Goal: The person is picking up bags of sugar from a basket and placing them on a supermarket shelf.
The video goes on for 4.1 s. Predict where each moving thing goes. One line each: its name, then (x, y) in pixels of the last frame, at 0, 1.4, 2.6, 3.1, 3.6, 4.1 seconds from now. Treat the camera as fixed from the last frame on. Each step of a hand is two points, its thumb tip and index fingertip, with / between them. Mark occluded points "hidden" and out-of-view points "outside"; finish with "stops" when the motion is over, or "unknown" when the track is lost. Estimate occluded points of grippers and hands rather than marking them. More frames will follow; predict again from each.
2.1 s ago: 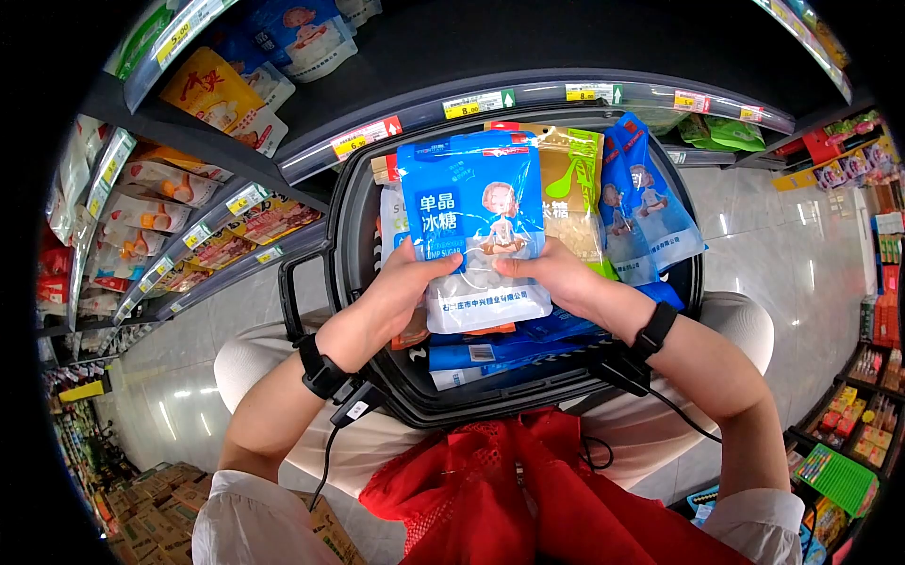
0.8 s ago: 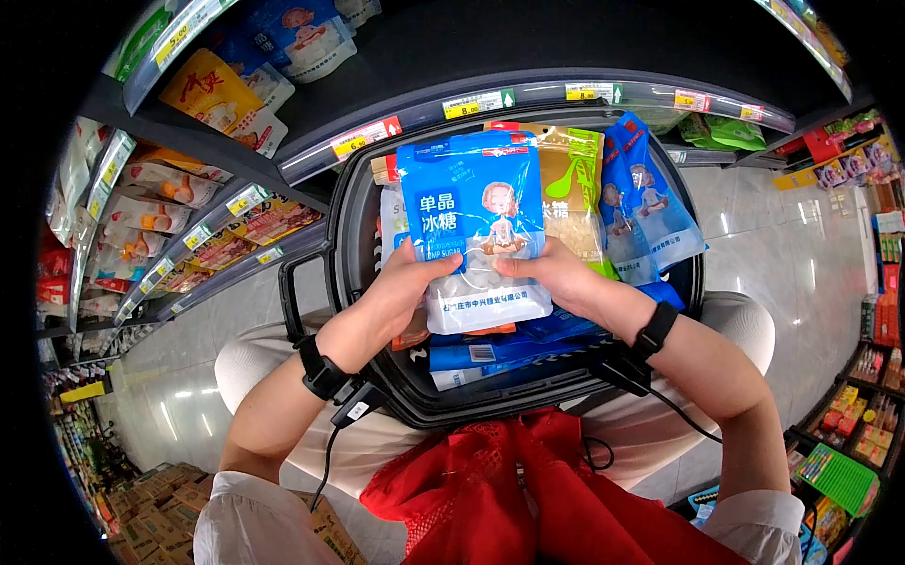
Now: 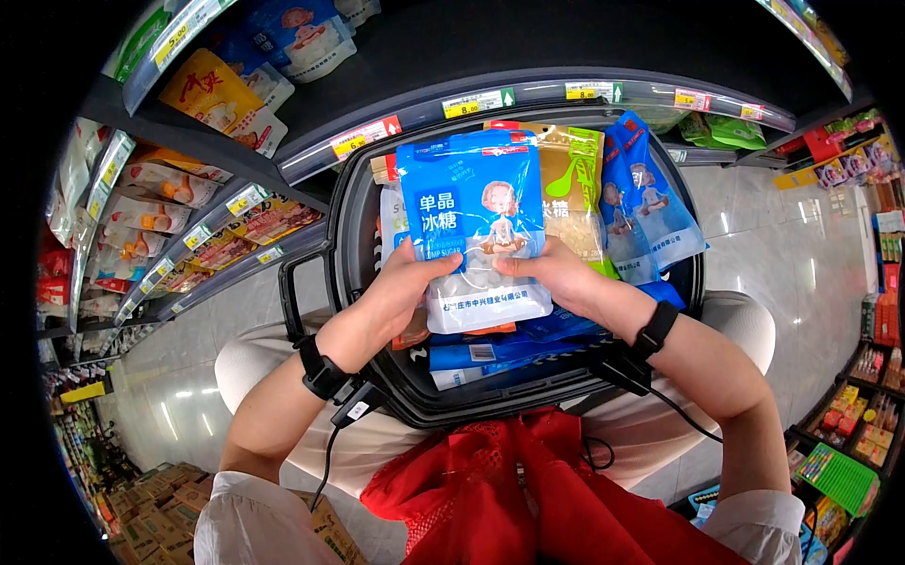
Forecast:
blue bag of rock sugar: (474, 230) (474, 230) (472, 187) (426, 37) (288, 50) (289, 47)
right hand: (496, 260)/(489, 241) (495, 260)/(488, 241) (527, 215)/(536, 213) (427, 40)/(433, 58) (297, 41)/(312, 48) (301, 41)/(319, 52)

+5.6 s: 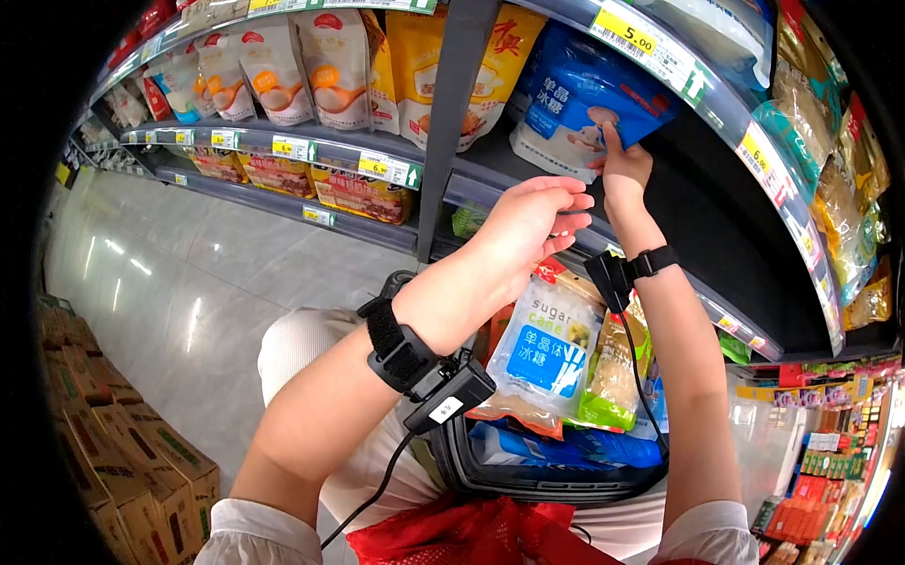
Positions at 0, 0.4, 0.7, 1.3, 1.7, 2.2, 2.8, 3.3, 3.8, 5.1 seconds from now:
blue bag of rock sugar: (583, 110) (579, 103) (566, 101) (563, 102) (561, 90) (572, 101) (576, 106) (583, 102) (592, 99) (541, 84)
right hand: (605, 118)/(597, 132) (596, 107)/(593, 127) (582, 103)/(574, 125) (582, 105)/(575, 106) (571, 83)/(563, 83) (580, 95)/(578, 107) (589, 104)/(587, 125) (594, 107)/(588, 125) (593, 105)/(587, 125) (615, 118)/(609, 113)

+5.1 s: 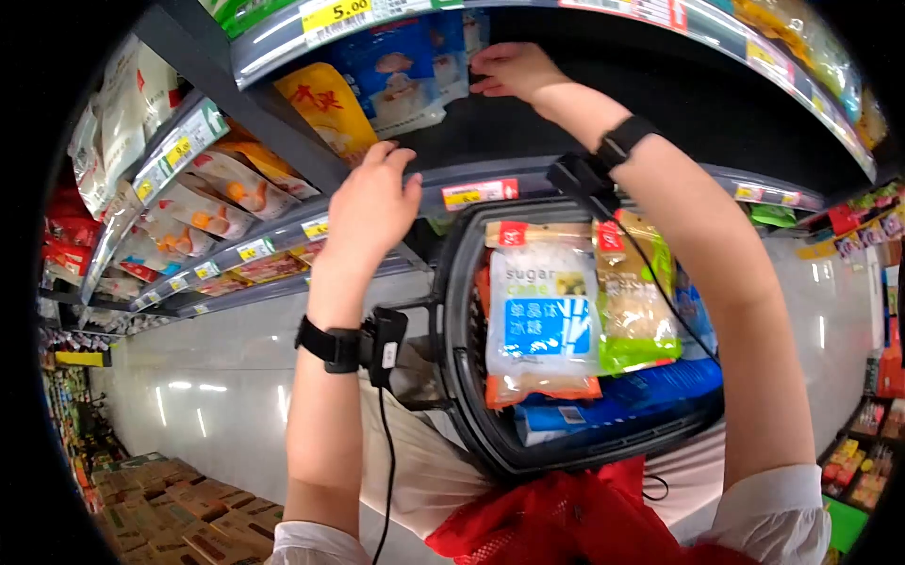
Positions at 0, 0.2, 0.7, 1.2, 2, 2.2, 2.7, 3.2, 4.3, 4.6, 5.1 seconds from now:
blue bag of rock sugar: (690, 304) (690, 304) (713, 281) (733, 289) (649, 277) (644, 294) (653, 281) (645, 236) (430, 97) (419, 91) (407, 88)
left hand: (413, 173)/(409, 149) (451, 192)/(447, 171) (542, 310)/(550, 291) (555, 306)/(565, 281) (604, 281)/(588, 248) (604, 300)/(596, 259) (598, 280)/(589, 257) (586, 267)/(573, 238) (437, 132)/(394, 102) (406, 134)/(368, 119) (418, 152)/(375, 146)
right hand: (473, 59)/(470, 57) (667, 116)/(645, 125) (683, 297)/(695, 297) (741, 272)/(739, 273) (645, 300)/(633, 268) (636, 304)/(627, 270) (678, 252)/(648, 242) (645, 246)/(630, 227) (465, 101)/(467, 93) (443, 89)/(442, 85) (421, 94)/(422, 87)

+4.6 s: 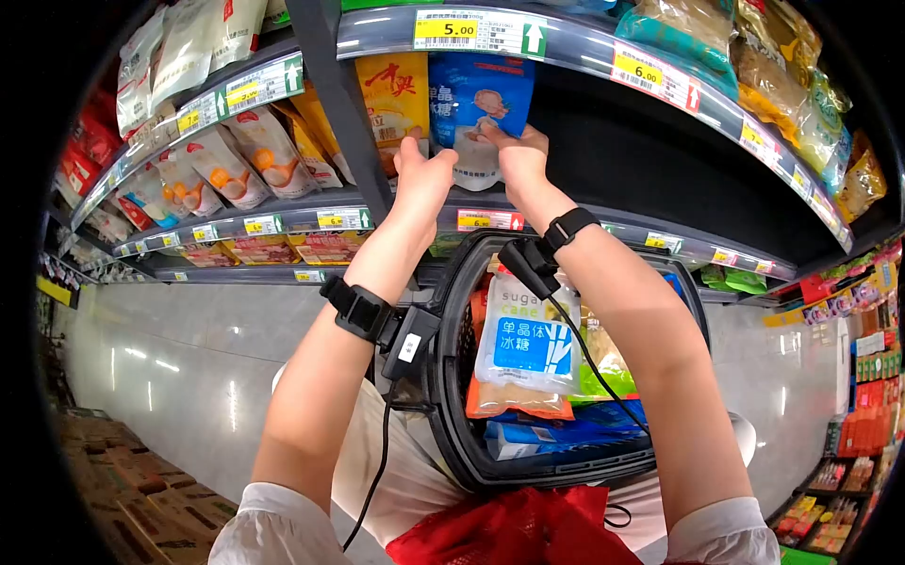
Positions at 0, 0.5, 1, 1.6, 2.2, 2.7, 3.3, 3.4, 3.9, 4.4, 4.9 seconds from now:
blue bag of rock sugar: (479, 116) (464, 110) (462, 110) (457, 111) (464, 114) (464, 114) (426, 100) (430, 99) (429, 108) (454, 117) (565, 153)
left hand: (450, 150)/(414, 128) (457, 168)/(414, 154) (483, 175)/(465, 161) (479, 173)/(480, 161) (471, 168)/(471, 157) (503, 211)/(512, 196) (456, 156)/(456, 147) (462, 159)/(467, 149) (482, 158)/(480, 151) (501, 177)/(493, 170) (622, 310)/(625, 288)
right hand: (486, 120)/(485, 116) (465, 119)/(466, 113) (460, 126)/(462, 122) (453, 129)/(459, 122) (580, 144)/(571, 133) (685, 296)/(671, 292) (737, 294)/(722, 286) (745, 292)/(730, 283) (738, 287)/(724, 281) (734, 280)/(718, 273) (668, 328)/(675, 331)

